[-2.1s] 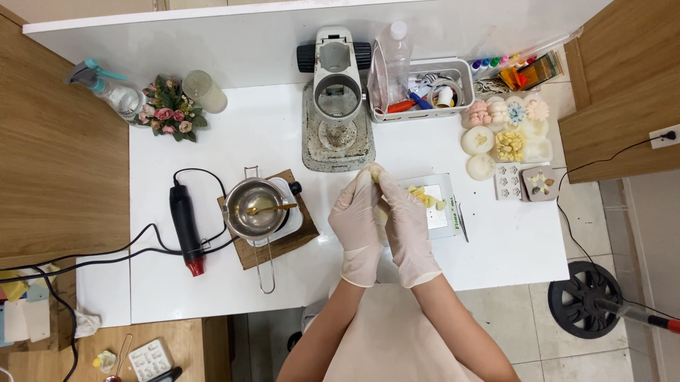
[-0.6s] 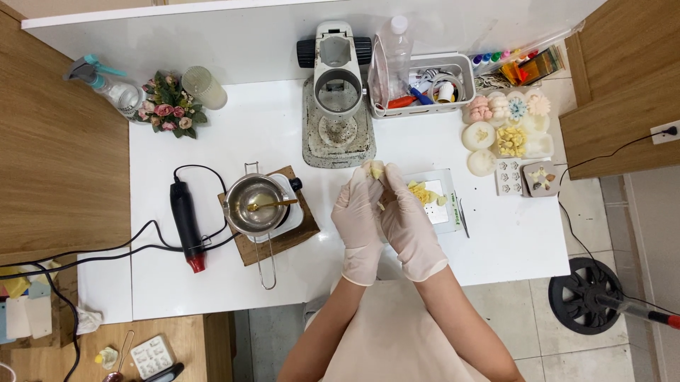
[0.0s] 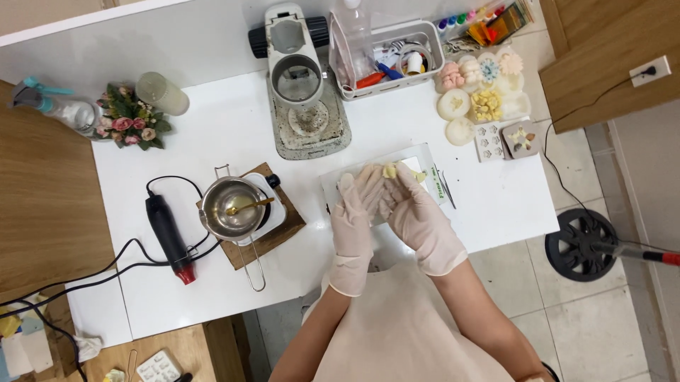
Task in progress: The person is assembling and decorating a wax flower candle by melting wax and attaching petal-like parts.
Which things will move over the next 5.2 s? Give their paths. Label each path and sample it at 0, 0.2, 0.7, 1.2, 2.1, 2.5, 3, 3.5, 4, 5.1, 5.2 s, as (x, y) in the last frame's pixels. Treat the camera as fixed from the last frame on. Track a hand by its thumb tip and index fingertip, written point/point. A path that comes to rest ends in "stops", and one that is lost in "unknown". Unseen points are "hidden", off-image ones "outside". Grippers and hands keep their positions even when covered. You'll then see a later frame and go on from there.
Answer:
white silicone petal mold: (367, 186) (358, 189) (366, 187) (365, 189) (359, 197) (355, 217) (359, 199) (358, 173) (365, 169) (385, 163) (386, 163)
small yellow wax petal: (390, 170) (437, 183) (416, 190) (419, 191) stops
larger yellow wax petal: hidden hidden hidden hidden (366, 196) (363, 211) (370, 204) (371, 187) (374, 188) hidden hidden
left hand: (345, 182)/(370, 167) (346, 189)/(368, 179) (354, 196)/(373, 188) (345, 201)/(362, 194) (345, 204)/(332, 191) (344, 236)/(341, 217) (330, 200)/(342, 190) (342, 180)/(346, 162) (348, 174)/(360, 158) (350, 179)/(364, 181) (354, 177)/(364, 183)
right hand: (404, 171)/(393, 171) (447, 185)/(436, 182) (422, 189)/(416, 192) (439, 192)/(425, 205) (423, 217)/(408, 225) (391, 217)/(378, 223) (391, 179)/(368, 186) (392, 168)/(384, 178) (401, 165)/(385, 180) (373, 178)/(369, 186) (374, 180)/(369, 188)

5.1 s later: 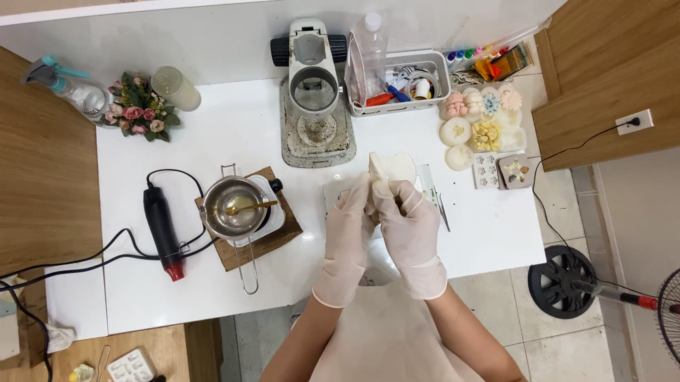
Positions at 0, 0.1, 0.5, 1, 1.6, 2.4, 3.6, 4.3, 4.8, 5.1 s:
white silicone petal mold: (391, 173) (393, 173) (390, 174) (502, 171) (473, 218) stops
larger yellow wax petal: hidden hidden hidden (291, 208) (353, 238) (370, 255) (367, 221) (356, 202) (359, 200) (357, 194)
left hand: (355, 187)/(368, 191) (358, 185)/(367, 192) (346, 169)/(373, 164) (267, 193)/(317, 188) (328, 207)/(377, 225) (346, 219)/(396, 254) (360, 221)/(362, 214) (346, 201)/(347, 194) stops
right hand: (379, 187)/(374, 194) (379, 189)/(374, 196) (381, 192)/(387, 198) (535, 178)/(520, 181) (491, 213)/(493, 217) (383, 250)/(374, 247) (376, 227)/(370, 221) (359, 229)/(360, 201) (363, 223)/(361, 201) (365, 205)/(361, 192)

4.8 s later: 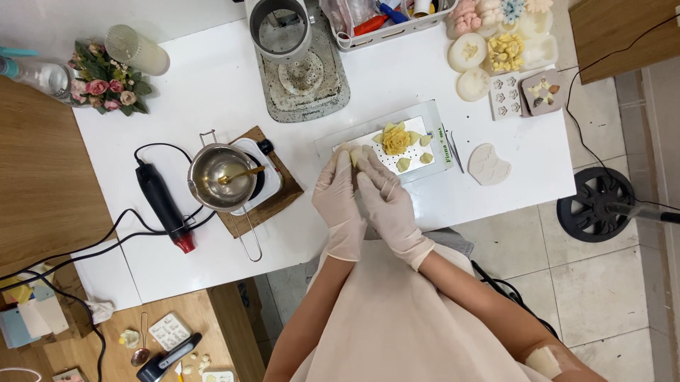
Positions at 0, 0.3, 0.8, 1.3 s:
right hand: (360, 182)/(357, 157) (360, 162)/(356, 147) (368, 158)/(359, 149) (373, 153)/(361, 148)

